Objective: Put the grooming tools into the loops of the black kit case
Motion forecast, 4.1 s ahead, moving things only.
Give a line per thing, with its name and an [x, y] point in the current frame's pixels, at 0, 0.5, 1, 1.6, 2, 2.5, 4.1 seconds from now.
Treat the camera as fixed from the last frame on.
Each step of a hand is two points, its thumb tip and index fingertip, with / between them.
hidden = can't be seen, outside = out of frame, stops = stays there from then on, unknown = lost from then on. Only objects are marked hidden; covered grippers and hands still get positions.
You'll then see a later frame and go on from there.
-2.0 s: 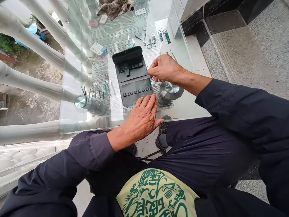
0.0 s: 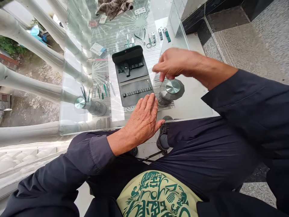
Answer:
right hand: [156, 73]/[161, 78] [174, 55]/[178, 56] unknown

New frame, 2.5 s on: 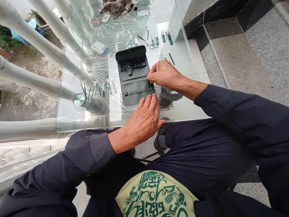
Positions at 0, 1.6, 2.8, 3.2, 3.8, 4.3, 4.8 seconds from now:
slim metal ear pick with green handle: [149, 84] hidden [149, 95] [149, 96] [148, 94] stops
left hand: [166, 120]/[160, 99] [163, 126]/[155, 103] [157, 125]/[152, 105] stops

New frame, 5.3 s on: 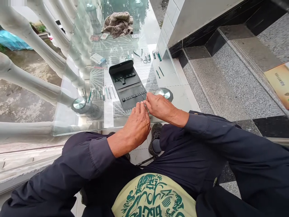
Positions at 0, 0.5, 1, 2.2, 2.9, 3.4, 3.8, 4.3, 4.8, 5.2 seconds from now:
slender metal tool with small tip: [96, 93] [96, 93] [96, 93] hidden hidden hidden hidden [137, 69] [148, 77] [152, 96]
left hand: [151, 127]/[147, 106] [150, 127]/[148, 107] [149, 130]/[148, 108] [149, 127]/[147, 108] [153, 124]/[148, 111] [93, 97]/[92, 93] [92, 98]/[92, 94] [133, 78]/[129, 81] [146, 80]/[144, 85] [143, 99]/[143, 97]
right hand: [147, 102]/[148, 103] [149, 106]/[151, 107] [150, 104]/[151, 107] [145, 99]/[147, 98] [151, 88]/[153, 91] [155, 89]/[158, 92] [158, 91]/[160, 95] [147, 81]/[149, 86] [150, 86]/[150, 88] [157, 100]/[156, 103]

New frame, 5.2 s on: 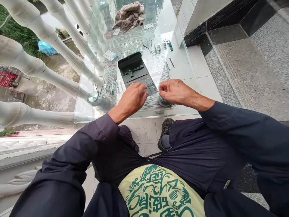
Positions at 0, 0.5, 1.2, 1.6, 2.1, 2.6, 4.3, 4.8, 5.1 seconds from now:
slender metal tool with small tip: [157, 89] [155, 87] [152, 88] [151, 89] [151, 88] [149, 87] stops
left hand: [148, 92]/[148, 90] [150, 101]/[149, 100] [150, 101]/[148, 100] [150, 100]/[148, 101] [150, 102]/[147, 102] [151, 102]/[146, 104] [133, 91]/[128, 89] [143, 97]/[132, 84] [143, 97]/[132, 84]
right hand: [163, 93]/[162, 96] [157, 93]/[162, 89] [155, 91]/[154, 88] [155, 92]/[157, 91] [155, 89]/[157, 89] [156, 90]/[158, 90] [160, 91]/[155, 89] [166, 92]/[152, 89] [165, 93]/[152, 89]

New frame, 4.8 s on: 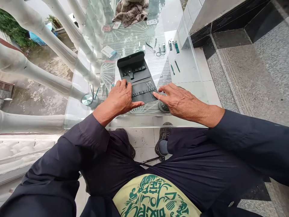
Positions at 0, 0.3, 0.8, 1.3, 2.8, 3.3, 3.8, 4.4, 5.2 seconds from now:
flat steel tool with green handle: [115, 92] [115, 92] [115, 92] [115, 92] [115, 92] [115, 92] [112, 84] [150, 97] [150, 99]
left hand: [144, 104]/[132, 87] [144, 104]/[133, 87] [141, 105]/[131, 88] [142, 105]/[131, 90] [97, 89]/[99, 89] [104, 95]/[103, 90] [110, 88]/[109, 88] [151, 97]/[144, 103] [139, 105]/[138, 104]
right hand: [170, 100]/[154, 95] [169, 101]/[154, 95] [170, 101]/[157, 96] [169, 102]/[156, 96] [157, 96]/[149, 95] [158, 96]/[154, 99] [162, 91]/[155, 89] [158, 108]/[151, 102] [159, 112]/[155, 111]

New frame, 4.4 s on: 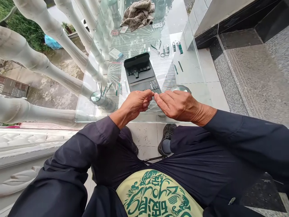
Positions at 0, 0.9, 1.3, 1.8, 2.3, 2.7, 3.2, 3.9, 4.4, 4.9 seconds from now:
flat steel tool with green handle: [153, 93] [154, 95] [152, 90] [149, 88] [151, 90] stops
flat silver nail tool: [126, 87] [126, 87] [126, 87] [126, 87] [126, 87] [126, 82] [126, 76] [148, 83] [149, 97] [151, 97]
left hand: [154, 94]/[148, 99] [143, 102]/[142, 101] [140, 102]/[142, 102] [144, 97]/[143, 96] [116, 85]/[115, 87] [123, 87]/[123, 85] [128, 81]/[125, 83] [150, 87]/[146, 89] [145, 91]/[143, 96] [144, 100]/[143, 97]
right hand: [161, 104]/[154, 99] [162, 108]/[158, 108] [162, 99]/[154, 96] [157, 100]/[154, 95] [161, 95]/[167, 99] [160, 95]/[166, 100] [158, 92]/[162, 99] [152, 90]/[156, 97] [152, 104]/[154, 108] [155, 104]/[157, 107]

